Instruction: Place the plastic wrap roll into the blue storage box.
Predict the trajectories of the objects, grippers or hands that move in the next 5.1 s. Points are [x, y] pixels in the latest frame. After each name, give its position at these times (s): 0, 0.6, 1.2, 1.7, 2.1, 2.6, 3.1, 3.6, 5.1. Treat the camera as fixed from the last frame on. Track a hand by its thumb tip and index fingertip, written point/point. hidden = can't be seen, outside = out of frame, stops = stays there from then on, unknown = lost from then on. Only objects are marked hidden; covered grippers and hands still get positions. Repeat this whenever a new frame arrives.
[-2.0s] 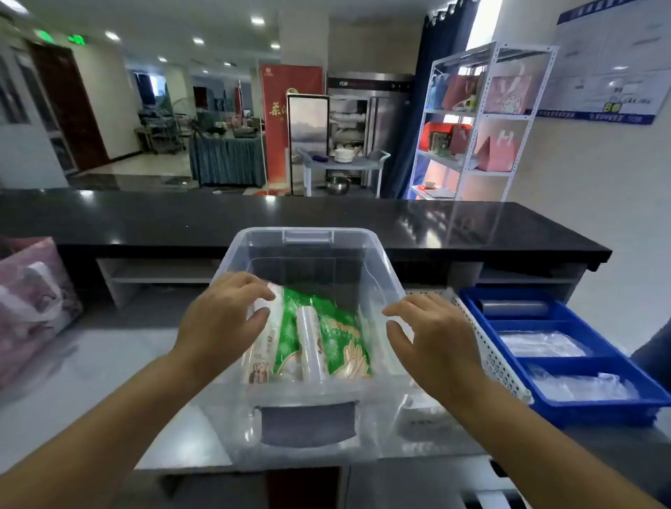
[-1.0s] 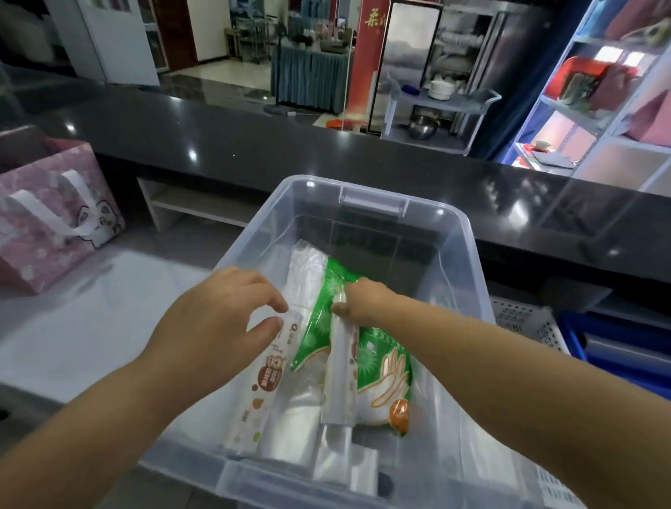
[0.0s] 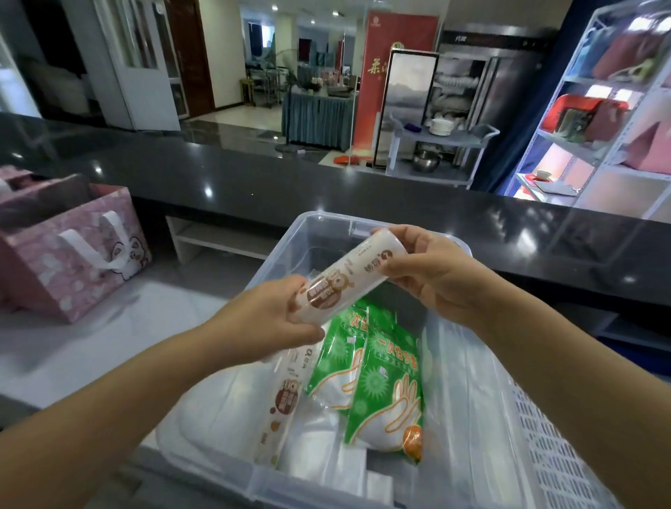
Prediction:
printed-label plastic wrap roll: [341, 283] [303, 213] [346, 199] [307, 211] [279, 218] [349, 197] [652, 287] [629, 398] [600, 409]
printed-label plastic wrap roll: [286, 399] [280, 399] [279, 400] [279, 400] [270, 408] [363, 321] outside outside outside
left hand: [324, 335]/[315, 309] [300, 250]/[284, 228] [344, 243]/[327, 213] [316, 263]/[291, 230] [276, 265]/[256, 231] [349, 249]/[332, 212] outside outside [630, 381]/[627, 367]
right hand: [380, 274]/[371, 241] [278, 346]/[293, 339] [323, 324]/[325, 318] [318, 358]/[318, 343] [271, 346]/[287, 346] [405, 271]/[406, 269] outside outside outside

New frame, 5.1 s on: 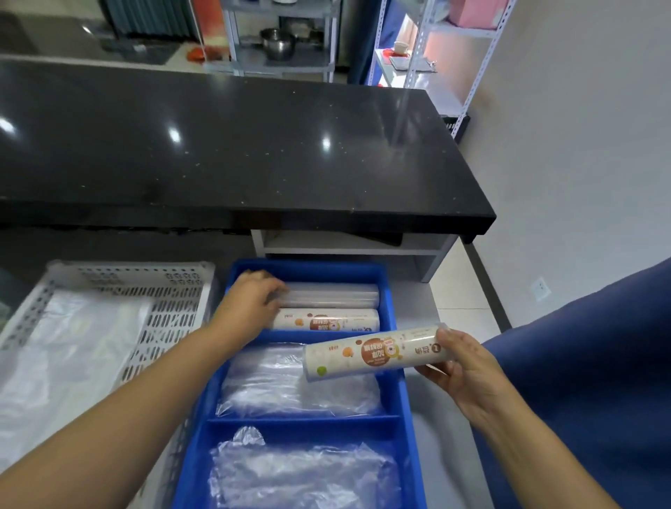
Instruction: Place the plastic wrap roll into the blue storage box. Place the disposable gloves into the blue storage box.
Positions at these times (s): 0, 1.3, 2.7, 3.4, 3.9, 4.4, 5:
printed-label plastic wrap roll: [377, 352] [331, 286] hidden hidden hidden hidden hidden
plain unlabelled plastic wrap roll: [325, 295] [223, 256] [324, 295] [334, 287] stops
left hand: [279, 301]/[286, 284] [163, 293]/[156, 246] [263, 298]/[265, 258] [219, 302]/[226, 293] outside unknown
right hand: [431, 336]/[432, 335] [375, 293]/[383, 278] [353, 307]/[357, 281] [301, 329]/[292, 313] [118, 381]/[112, 363] outside outside

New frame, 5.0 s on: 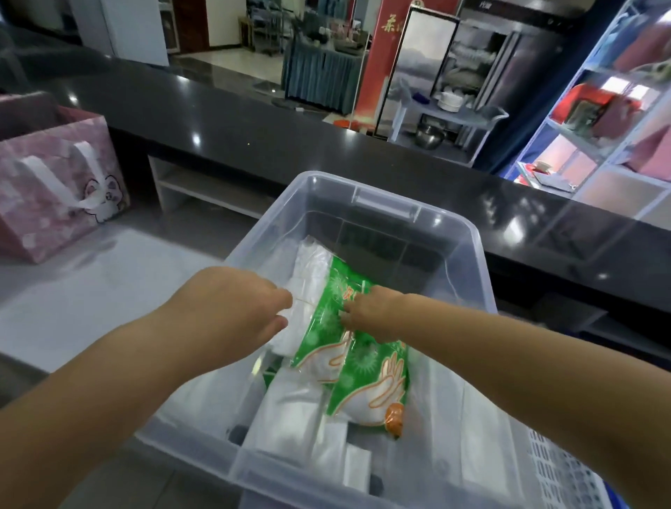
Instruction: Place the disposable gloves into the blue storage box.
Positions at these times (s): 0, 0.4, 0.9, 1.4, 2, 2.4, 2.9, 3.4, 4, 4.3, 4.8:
green pack of disposable gloves: [371, 369] [367, 351] [328, 242] [308, 184] [310, 189] [394, 155] outside outside outside outside outside
green pack of disposable gloves: [328, 320] [328, 320] [328, 320] [340, 339] [361, 328] [474, 262] outside outside outside outside outside
left hand: [292, 310]/[290, 297] [294, 316]/[291, 302] [300, 239]/[291, 238] [284, 199]/[274, 198] [284, 201]/[272, 204] [352, 188]/[358, 178] outside outside outside outside [651, 461]/[631, 429]
right hand: [373, 331]/[347, 318] [382, 326]/[372, 305] [380, 223]/[379, 186] [337, 303]/[314, 287] [377, 281]/[365, 278] [497, 229]/[502, 219] outside outside outside outside outside

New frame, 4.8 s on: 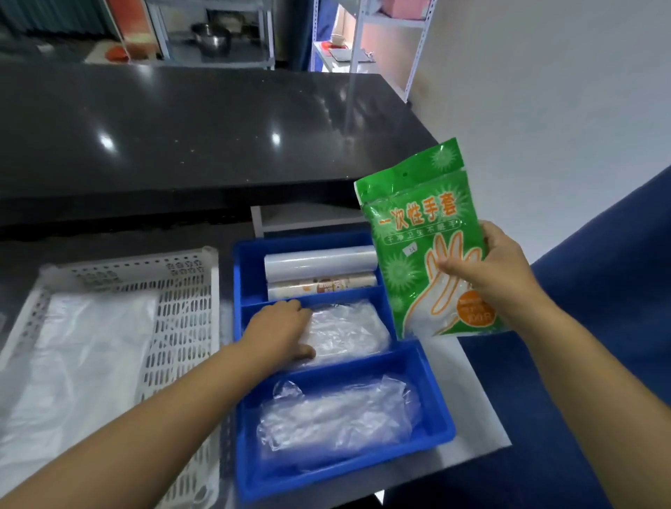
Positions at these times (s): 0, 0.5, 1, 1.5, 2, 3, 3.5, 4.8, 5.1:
green pack of disposable gloves: [428, 244] [409, 243] [377, 261] [338, 317] [295, 355] [308, 349] [314, 347] stops
green pack of disposable gloves: [432, 248] [415, 247] [383, 266] [341, 328] [326, 399] [314, 380] stops
bunch of loose clear plastic gloves: [338, 418] [358, 418] [358, 419] [172, 310] [192, 317] [327, 357] [356, 427] [358, 440] [358, 440]
left hand: [314, 348]/[305, 320] [339, 413]/[335, 383] [337, 421]/[333, 414] [178, 328]/[170, 302] [185, 332]/[181, 313] [308, 379]/[304, 378] [344, 417]/[345, 387] [265, 427]/[266, 404] outside/[107, 490]
right hand: [435, 263]/[450, 235] [420, 264]/[430, 238] [394, 281]/[397, 246] [359, 328]/[345, 301] [345, 388]/[308, 342] [368, 308]/[356, 299] [380, 422]/[361, 393] [370, 379]/[360, 372] [250, 410]/[239, 410]

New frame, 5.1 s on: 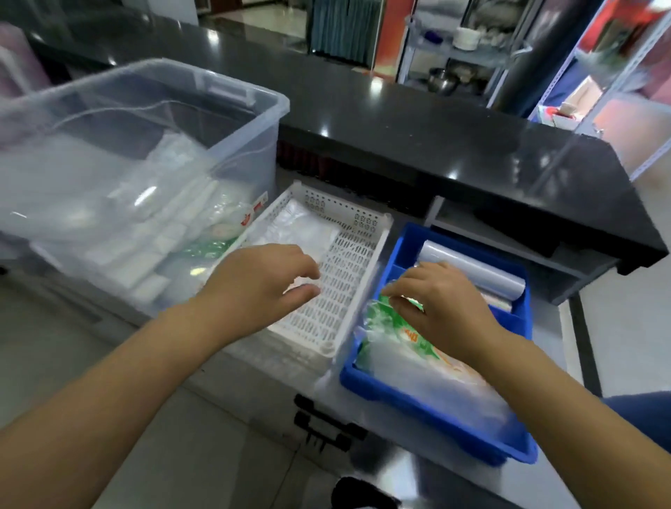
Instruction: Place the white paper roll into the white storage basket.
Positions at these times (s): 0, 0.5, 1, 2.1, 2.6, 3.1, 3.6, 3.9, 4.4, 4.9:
rubber-banded bundle of white bags: hidden hidden [19, 185] [118, 232] [85, 161] [33, 1] [26, 6] [38, 13] outside [220, 79]
rubber-banded bundle of white bags: hidden hidden [181, 224] [181, 224] [181, 224] [181, 224] [155, 242] [168, 215] [239, 77] [335, 261]
left hand: [318, 290]/[318, 278] [42, 221]/[53, 223] outside [41, 120]/[57, 123] [44, 115]/[62, 132] [77, 23]/[73, 10] [78, 29]/[62, 10] [80, 33]/[76, 16] outside [245, 56]/[247, 59]
right hand: [393, 300]/[385, 296] [149, 245]/[144, 245] [99, 115]/[102, 117] [100, 215]/[128, 220] [94, 149]/[97, 145] [153, 133]/[136, 132] [123, 206]/[146, 215] [135, 180]/[149, 177] [206, 33]/[204, 32] [327, 238]/[338, 233]

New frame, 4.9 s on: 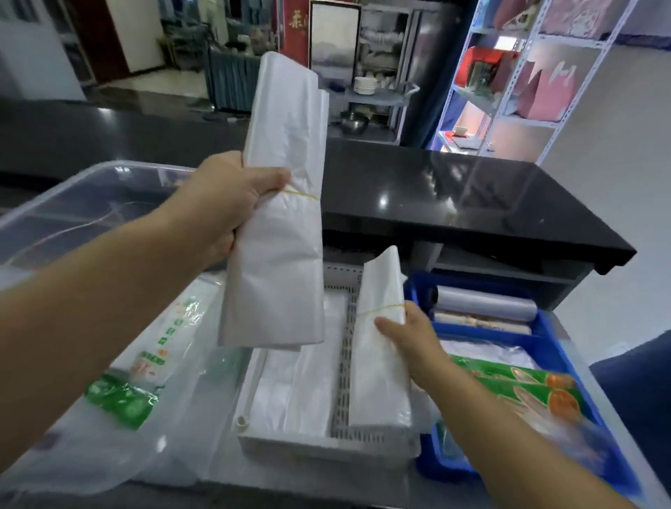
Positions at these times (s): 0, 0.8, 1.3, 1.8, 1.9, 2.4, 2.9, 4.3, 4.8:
rubber-banded bundle of white bags: [281, 205] [308, 280] [382, 310] [393, 323] [392, 327] [387, 336] [386, 339] hidden [310, 292]
rubber-banded bundle of white bags: [381, 338] [372, 370] [380, 348] stops
loose flat white plastic bags: [299, 378] [299, 378] [299, 378] [306, 345] [306, 347] [307, 345] [309, 345] [319, 320] [349, 350]
left hand: [290, 172]/[285, 171] [315, 268]/[297, 263] [346, 298]/[344, 304] [339, 374]/[312, 341] [336, 374]/[313, 342] [333, 371]/[317, 346] [311, 360]/[311, 346] [303, 336]/[313, 337] [343, 356]/[326, 324]
right hand: [376, 321]/[383, 312] [369, 335]/[366, 316] [385, 302]/[386, 292] [397, 309]/[399, 301] [395, 311]/[397, 303] [389, 317]/[393, 311] [387, 321]/[392, 317] [386, 310]/[379, 298] [377, 330]/[371, 308]

